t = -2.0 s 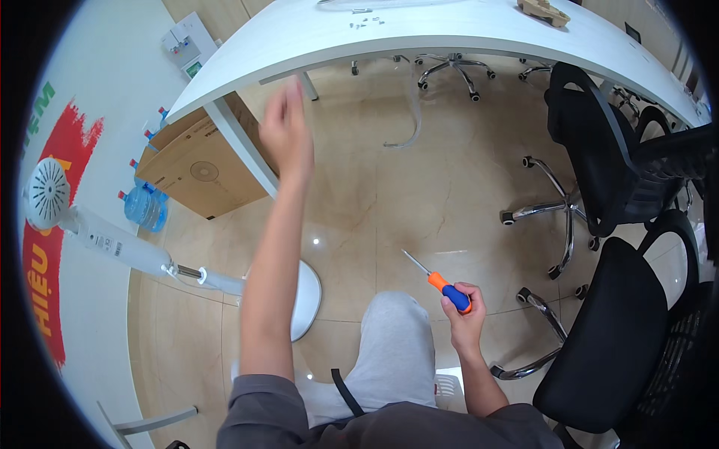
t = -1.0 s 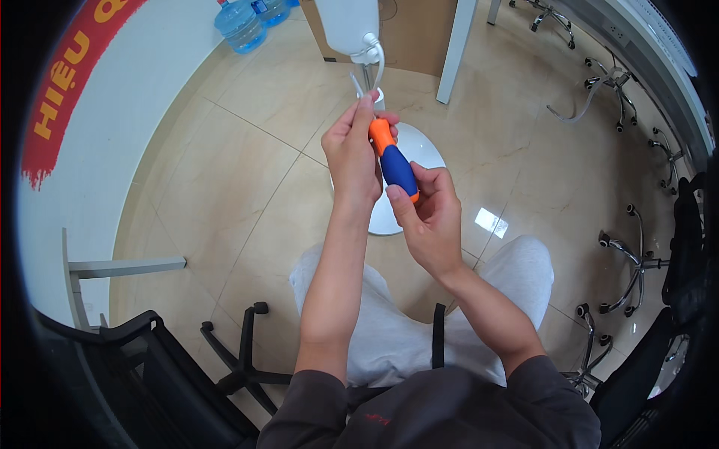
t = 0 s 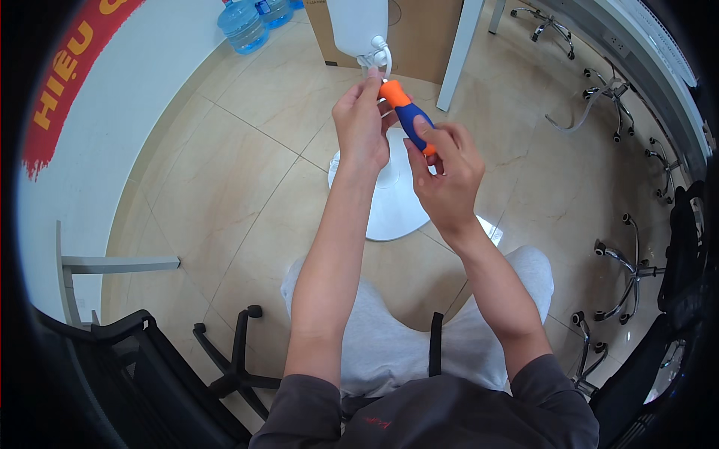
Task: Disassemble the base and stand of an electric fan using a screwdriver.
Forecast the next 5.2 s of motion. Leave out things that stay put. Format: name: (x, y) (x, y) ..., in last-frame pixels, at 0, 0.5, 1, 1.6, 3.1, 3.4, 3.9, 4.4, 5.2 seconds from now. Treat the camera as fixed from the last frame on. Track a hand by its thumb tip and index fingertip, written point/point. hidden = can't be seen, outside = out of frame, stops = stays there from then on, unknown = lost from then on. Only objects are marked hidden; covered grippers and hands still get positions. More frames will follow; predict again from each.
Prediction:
orange and blue screwdriver: (402, 104) (396, 100) (381, 107) (389, 110) (398, 153) (378, 146) (381, 138) (374, 111) (392, 100)
left hand: (374, 70)/(386, 81) (366, 74)/(379, 87) (350, 87)/(377, 89) (361, 95)/(391, 105) (350, 65)/(318, 29) (355, 92)/(331, 37) (355, 78)/(328, 31) (353, 64)/(321, 25) (361, 80)/(352, 43)
right hand: (415, 145)/(417, 126) (417, 137)/(404, 122) (382, 138)/(406, 123) (390, 150)/(398, 127) (395, 171)/(434, 148) (356, 147)/(381, 120) (394, 164)/(419, 152) (371, 150)/(397, 132) (397, 125)/(396, 106)

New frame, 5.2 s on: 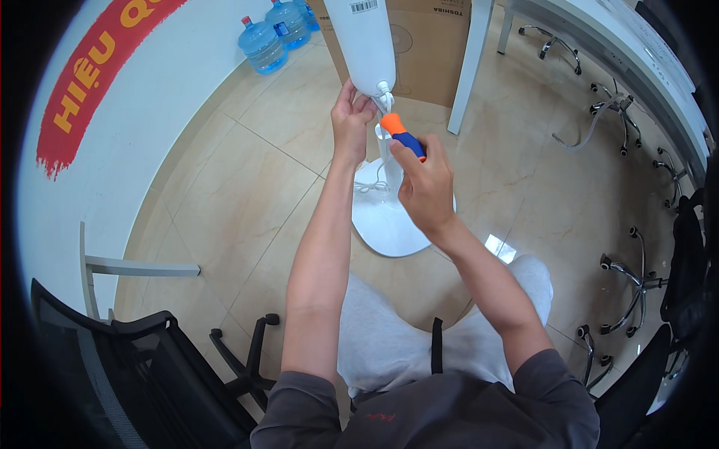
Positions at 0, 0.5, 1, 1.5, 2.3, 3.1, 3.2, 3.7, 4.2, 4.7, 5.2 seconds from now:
left hand: (373, 112)/(364, 76) (394, 118)/(401, 131) (397, 116)/(402, 129) (394, 121)/(406, 125) (387, 124)/(405, 129) (394, 124)/(407, 128) (394, 124)/(407, 128) (389, 122)/(411, 121) (390, 120)/(406, 120) (392, 123)/(409, 123) (387, 125)/(403, 127)
right hand: (403, 155)/(401, 139) (407, 163)/(415, 143) (398, 175)/(422, 148) (414, 173)/(409, 148) (400, 182)/(402, 157) (413, 181)/(403, 156) (411, 181)/(400, 157) (405, 174)/(418, 153) (398, 173)/(413, 147) (408, 174)/(414, 146) (407, 171)/(409, 152)

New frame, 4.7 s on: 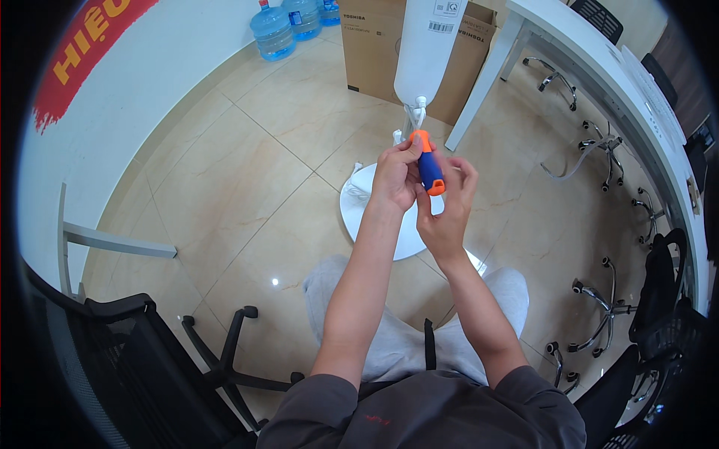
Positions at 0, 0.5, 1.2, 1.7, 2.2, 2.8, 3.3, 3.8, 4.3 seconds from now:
left hand: (417, 134)/(429, 137) (410, 135)/(423, 140) (419, 135)/(422, 139) (427, 142)/(427, 144) (420, 128)/(416, 134) (415, 129)/(424, 134) (418, 126)/(421, 135) (417, 139)/(421, 136) (427, 147)/(432, 139)
right hand: (427, 184)/(440, 159) (425, 181)/(433, 164) (424, 184)/(436, 170) (427, 189)/(440, 176) (411, 175)/(432, 172) (421, 180)/(433, 158) (417, 170)/(438, 170) (432, 177)/(434, 156) (436, 189)/(428, 168)

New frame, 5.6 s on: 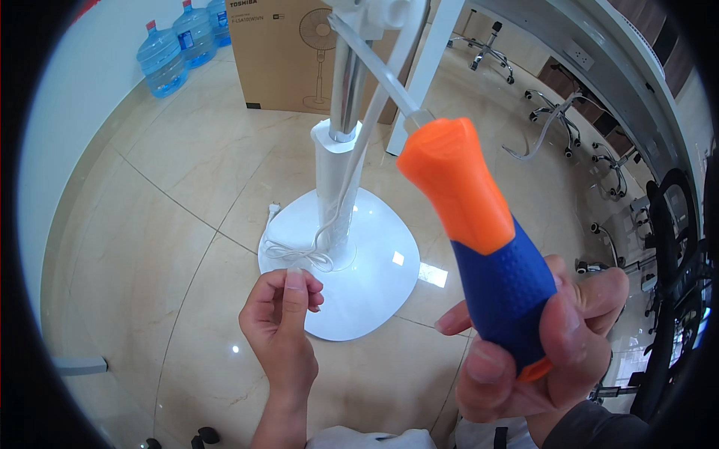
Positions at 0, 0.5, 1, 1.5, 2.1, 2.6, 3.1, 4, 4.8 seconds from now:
orange and blue screwdriver: (474, 219) (425, 193) (442, 185) (418, 158) (397, 155) (379, 136) (432, 127) (466, 151) (468, 160)
left hand: (295, 273)/(311, 287) (287, 288)/(301, 298) (282, 292)/(296, 302) (279, 298)/(294, 309) unknown
right hand: (496, 339)/(550, 321) (452, 301)/(520, 251) (431, 297)/(522, 254) (418, 277)/(447, 235) (444, 263)/(395, 288) (450, 263)/(458, 257) (458, 224)/(498, 212) (449, 227)/(515, 230) (459, 284)/(526, 288)

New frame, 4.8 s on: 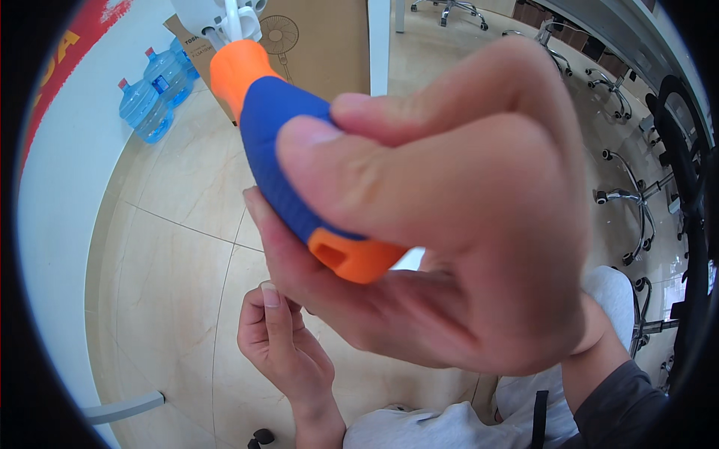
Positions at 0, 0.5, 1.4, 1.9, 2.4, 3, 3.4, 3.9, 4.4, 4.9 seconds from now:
orange and blue screwdriver: (275, 118) (289, 128) (250, 108) (277, 89) (265, 111) (298, 141) (300, 152) (304, 152) (302, 149) (300, 139)
left hand: (268, 292)/(288, 298) (264, 290)/(288, 297) (267, 285)/(292, 295) (218, 208)/(256, 196) (188, 95)/(265, 91) (244, 112)/(306, 116) (260, 119)/(312, 106) (280, 116)/(320, 124) (279, 115)/(312, 126) (265, 107)/(313, 106)
right hand: (330, 223)/(392, 216) (352, 284)/(413, 281) (331, 251)/(386, 236) (325, 243)/(376, 226) (280, 241)/(273, 214) (323, 225)/(284, 153) (315, 245)/(340, 168) (326, 239)/(295, 202) (317, 215)/(337, 174) (316, 200)/(325, 195)

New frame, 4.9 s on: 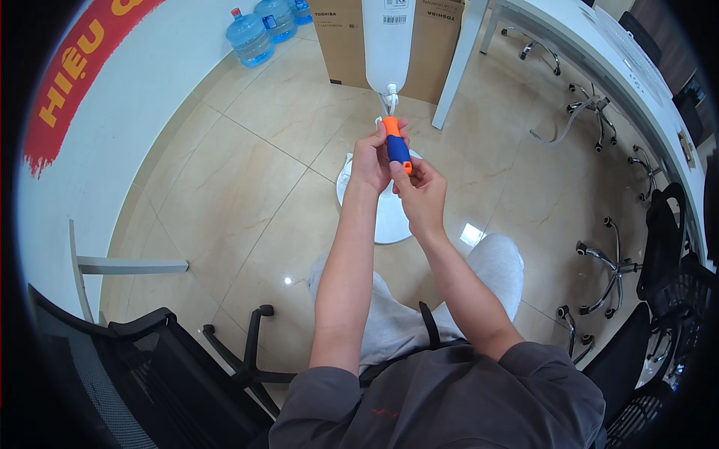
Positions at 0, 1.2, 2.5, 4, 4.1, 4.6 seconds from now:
right hand: (394, 163)/(396, 162) (399, 159)/(408, 148) (400, 159)/(408, 152) (405, 162)/(415, 154) (406, 165)/(416, 158) (412, 168)/(420, 161)

